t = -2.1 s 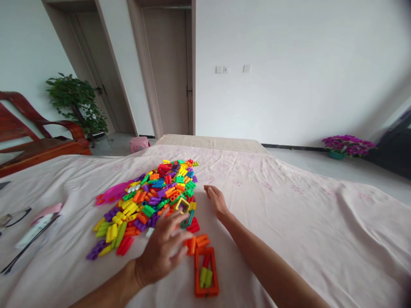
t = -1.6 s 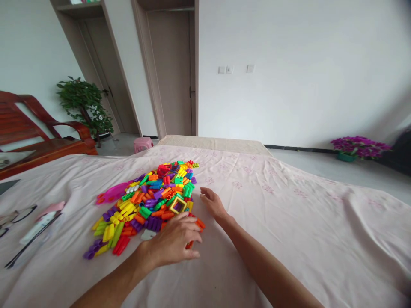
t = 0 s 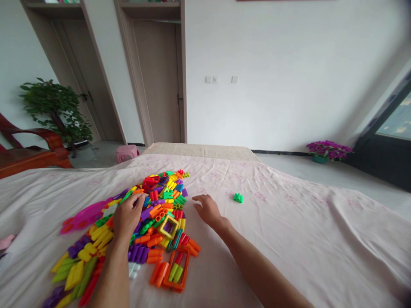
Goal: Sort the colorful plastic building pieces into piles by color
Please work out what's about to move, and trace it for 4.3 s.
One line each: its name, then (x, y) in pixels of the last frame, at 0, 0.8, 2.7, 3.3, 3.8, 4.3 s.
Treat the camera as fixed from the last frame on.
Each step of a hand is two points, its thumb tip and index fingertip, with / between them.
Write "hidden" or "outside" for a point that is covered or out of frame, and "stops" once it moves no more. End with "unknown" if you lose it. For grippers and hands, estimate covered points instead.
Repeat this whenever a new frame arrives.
green tube piece: (180, 201) (203, 203) (201, 195) (204, 203) (225, 193) (248, 200)
green tube piece: hidden (204, 212) (190, 203) (195, 212) (215, 196) (239, 198)
left hand: (143, 195)/(146, 195) (144, 195)/(147, 195) (190, 197)/(191, 195) (194, 200)/(194, 192) (172, 190)/(173, 181) (128, 193)/(127, 187)
right hand: (195, 205)/(191, 200) (205, 199)/(202, 197) (201, 197)/(198, 202) (196, 209)/(195, 205) (220, 197)/(218, 188) (248, 200)/(253, 195)

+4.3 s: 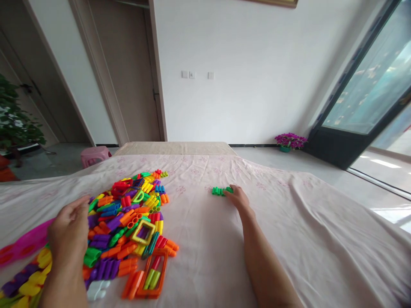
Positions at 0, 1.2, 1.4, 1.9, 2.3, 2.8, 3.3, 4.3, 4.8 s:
green tube piece: hidden hidden (163, 196) (228, 186) (221, 187) stops
orange tube piece: (164, 199) (164, 199) (164, 199) (164, 199) (164, 199) (164, 199) (173, 199) (208, 200) (228, 200)
orange tube piece: (171, 248) (171, 248) (171, 248) (171, 248) (171, 248) (171, 248) (171, 248) (171, 248) (178, 238)
left hand: (89, 202)/(87, 196) (104, 207)/(108, 202) (105, 207)/(109, 202) (104, 206)/(106, 204) stops
right hand: (224, 192)/(229, 186) (161, 204)/(156, 196) (165, 201)/(164, 192) (223, 187)/(230, 185) (216, 190)/(223, 179) (185, 195)/(181, 187) (173, 202)/(176, 194) (218, 205)/(220, 201) (182, 242)/(177, 238)

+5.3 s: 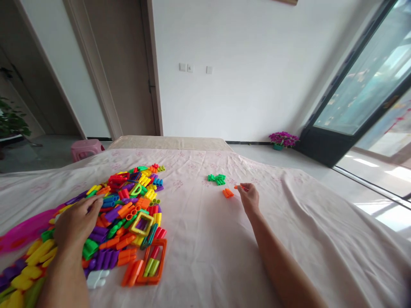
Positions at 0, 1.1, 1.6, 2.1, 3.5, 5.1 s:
red tube piece: (160, 234) (160, 234) (178, 223) (244, 180) stops
red tube piece: (153, 210) (153, 210) (153, 210) (153, 210) (174, 189) (245, 179)
yellow tube piece: (157, 219) (157, 219) (157, 219) (157, 219) (170, 200) (187, 218)
right hand: (238, 187)/(240, 186) (163, 240)/(152, 237) (181, 228)/(179, 219) (241, 182)/(246, 180) (175, 190)/(175, 195) (239, 180)/(241, 176)

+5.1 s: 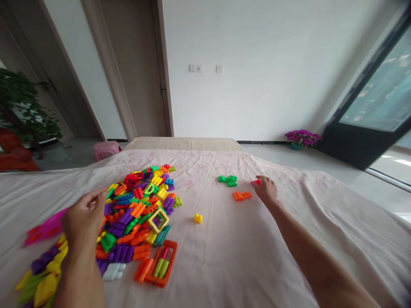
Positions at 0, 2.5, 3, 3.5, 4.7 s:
orange tube piece: hidden (264, 196) (251, 196) (246, 196) (243, 197)
right hand: (252, 182)/(254, 177) (260, 196)/(264, 196) (248, 194)/(248, 192) (248, 199)/(247, 191) (144, 206)/(149, 206)

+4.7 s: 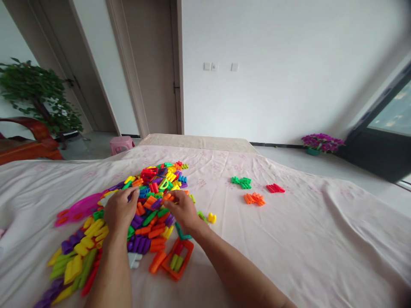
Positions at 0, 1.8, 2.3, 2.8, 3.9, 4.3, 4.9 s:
orange tube piece: (168, 198) (257, 196) stops
purple tube piece: hidden hidden (217, 187) (221, 172) hidden hidden (222, 172)
purple tube piece: hidden hidden (183, 201) (183, 201) (219, 171) stops
right hand: (162, 202)/(165, 202) (235, 190)/(232, 188) (217, 185)/(215, 182) (222, 172)/(220, 170) (215, 174)/(222, 171) (217, 175)/(223, 172) (193, 192)/(187, 186)

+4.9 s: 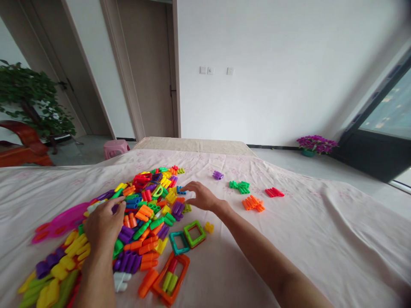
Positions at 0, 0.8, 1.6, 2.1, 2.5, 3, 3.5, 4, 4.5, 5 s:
purple tube piece: (178, 210) (226, 172) (226, 176) stops
purple tube piece: (177, 216) (177, 216) (177, 216) (181, 205) (228, 171) (232, 176) stops
orange tube piece: (180, 201) (180, 201) (180, 201) (180, 201) (180, 201) (180, 201) (186, 206) (215, 203) (249, 207) (247, 208)
right hand: (188, 199)/(182, 192) (222, 173)/(229, 171) (185, 200)/(183, 193) (181, 210)/(177, 206) (228, 171)/(226, 169) (214, 180)/(210, 177) (179, 205)/(181, 197) (212, 198)/(209, 197) (253, 207)/(242, 201) (242, 204)/(240, 199)

